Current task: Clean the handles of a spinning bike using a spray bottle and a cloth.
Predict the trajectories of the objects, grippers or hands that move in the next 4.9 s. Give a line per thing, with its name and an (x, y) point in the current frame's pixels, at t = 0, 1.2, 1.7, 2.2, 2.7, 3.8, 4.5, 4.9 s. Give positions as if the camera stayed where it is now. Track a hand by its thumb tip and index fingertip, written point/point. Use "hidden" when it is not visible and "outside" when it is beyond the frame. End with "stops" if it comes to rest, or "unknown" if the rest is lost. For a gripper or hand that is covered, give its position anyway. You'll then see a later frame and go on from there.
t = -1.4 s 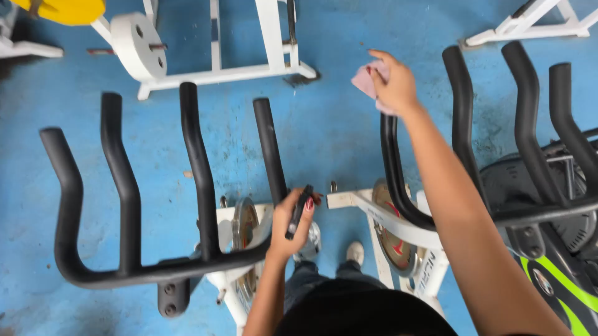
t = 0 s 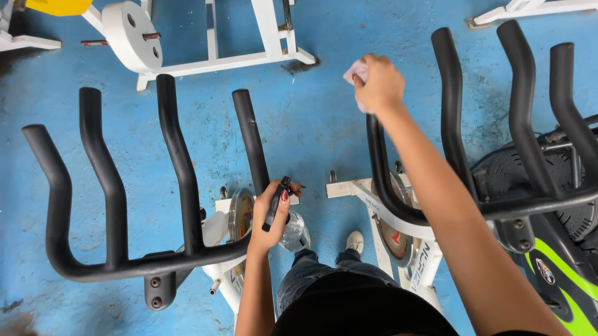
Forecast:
pink cloth: (358, 77) (496, 179) (421, 197) (492, 195) (467, 184) (466, 126) (419, 56) (452, 52)
clear spray bottle with black trigger head: (287, 219) (344, 215) (379, 218) (417, 230) (425, 233) (444, 229) stops
left hand: (284, 191)/(298, 192) (344, 190)/(360, 188) (376, 176)/(390, 188) (426, 193)/(436, 209) (439, 206)/(439, 210) (456, 218)/(452, 213) (452, 222)/(445, 214) (453, 219)/(446, 213)
right hand: (353, 79)/(362, 64) (503, 200)/(507, 169) (392, 200)/(396, 188) (518, 194)/(483, 194) (445, 194)/(470, 150) (448, 164)/(440, 130) (426, 43)/(409, 45) (418, 86)/(412, 65)

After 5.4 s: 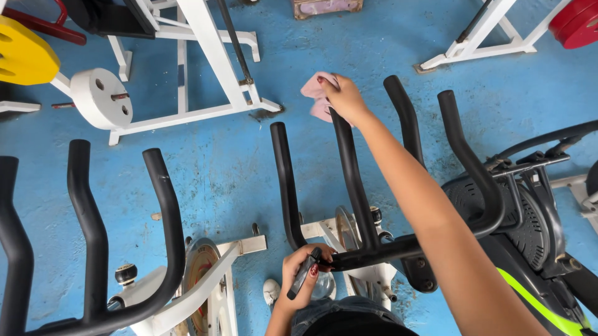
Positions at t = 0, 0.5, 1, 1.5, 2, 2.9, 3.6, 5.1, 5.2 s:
pink cloth: (320, 94) (365, 160) (318, 101) (349, 223) (331, 153) (400, 240) (411, 249) (518, 227) (476, 203)
clear spray bottle with black trigger head: (313, 275) (316, 278) (311, 275) (314, 280) (315, 280) (318, 273) (312, 280) (323, 283) (326, 282)
left hand: (316, 264)/(328, 260) (320, 267)/(331, 262) (318, 267)/(329, 259) (319, 270)/(330, 263) (320, 270)/(331, 261) (319, 259)/(331, 255) (311, 263)/(321, 259) (326, 256)/(338, 259) (329, 261)/(340, 260)
right hand: (322, 80)/(319, 82) (337, 196)/(323, 166) (326, 101)/(319, 73) (357, 237)/(353, 186) (328, 157)/(347, 120) (372, 258)/(373, 227) (366, 270)/(363, 239) (554, 239)/(529, 218) (478, 211)/(466, 203)

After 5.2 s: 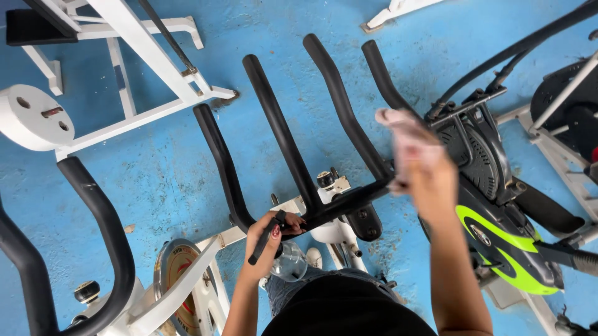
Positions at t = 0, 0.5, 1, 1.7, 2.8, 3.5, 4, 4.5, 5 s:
pink cloth: (411, 147) (368, 150) (348, 142) (364, 167) (382, 145) (346, 143) (311, 70) (321, 74) (325, 110)
clear spray bottle with black trigger head: (280, 249) (286, 243) (293, 244) (303, 242) (303, 246) (302, 246) (297, 242) (302, 244) (304, 245)
left hand: (277, 228)/(293, 227) (291, 229)/(304, 221) (297, 230)/(308, 225) (312, 226)/(314, 218) (313, 230)/(315, 222) (312, 231)/(314, 225) (307, 226)/(310, 222) (311, 227)/(313, 220) (309, 230)/(314, 228)
right hand: (412, 153)/(403, 148) (362, 157)/(379, 127) (338, 120)/(362, 95) (362, 155)/(374, 121) (392, 134)/(383, 100) (344, 150)/(368, 111) (311, 86)/(321, 37) (323, 55)/(330, 50) (323, 124)/(324, 65)

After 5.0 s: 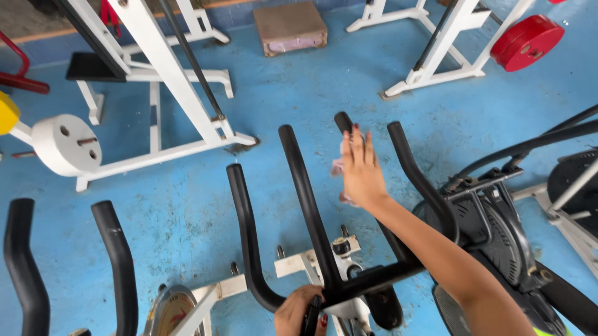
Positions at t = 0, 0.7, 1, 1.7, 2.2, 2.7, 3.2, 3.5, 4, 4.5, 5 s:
pink cloth: (343, 173) (329, 144) (353, 210) (322, 140) (344, 196) (345, 191) (337, 148) (371, 222) (409, 243) (378, 242) (384, 244)
clear spray bottle with black trigger head: (312, 317) (303, 325) (302, 324) (301, 317) (294, 312) (298, 315) (297, 314) (297, 310) (292, 320) (290, 317) (299, 311)
left hand: (320, 302)/(324, 297) (313, 318)/(316, 307) (308, 304)/(317, 308) (303, 305)/(310, 315) (293, 294)/(306, 303) (308, 303)/(309, 295) (311, 309)/(313, 288) (311, 302)/(312, 284) (304, 288)/(309, 290) (302, 298)/(306, 291) (311, 293)/(313, 286)
right hand: (339, 184)/(347, 133) (331, 133)/(326, 112) (349, 210)/(360, 172) (323, 130)/(322, 121) (349, 188)/(351, 185) (343, 181)/(356, 169) (338, 138)/(352, 127) (372, 219)/(382, 207) (407, 248)/(405, 234) (371, 207)/(378, 209) (367, 223)/(367, 191)

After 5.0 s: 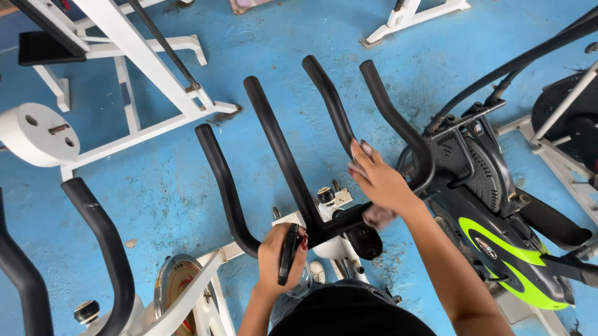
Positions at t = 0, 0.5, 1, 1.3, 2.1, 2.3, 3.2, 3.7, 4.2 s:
pink cloth: (371, 191) (342, 137) (371, 192) (339, 151) (364, 179) (394, 201) (389, 201) (406, 195) (402, 190)
right hand: (353, 173)/(350, 142) (328, 122)/(344, 89) (365, 199)/(381, 164) (335, 147)/(350, 113) (359, 180)/(368, 146) (399, 197)/(387, 177) (392, 207)/(381, 188) (383, 175)/(392, 191) (411, 183)/(410, 190)

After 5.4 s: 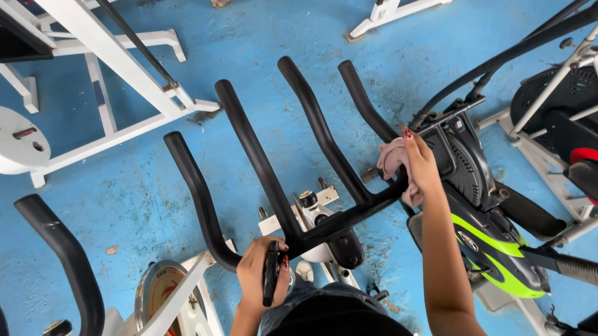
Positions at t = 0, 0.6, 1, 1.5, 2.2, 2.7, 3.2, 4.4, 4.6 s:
pink cloth: (397, 164) (396, 167) (385, 154) (399, 161) (458, 123) (391, 153) (386, 151) (402, 172) (395, 181)
left hand: (282, 257)/(284, 249) (281, 258)/(284, 250) (284, 253)/(288, 244) (282, 258)/(285, 248) (284, 270)/(287, 257) (289, 268)/(291, 256) (291, 264)/(293, 253) (282, 260)/(290, 256) (275, 258)/(287, 258)
right hand: (408, 138)/(404, 129) (382, 161)/(418, 122) (359, 128)/(378, 85) (401, 167)/(423, 179) (508, 77)/(501, 84) (392, 167)/(384, 159) (392, 149)/(388, 127) (401, 173)/(394, 143) (400, 174)/(393, 142)

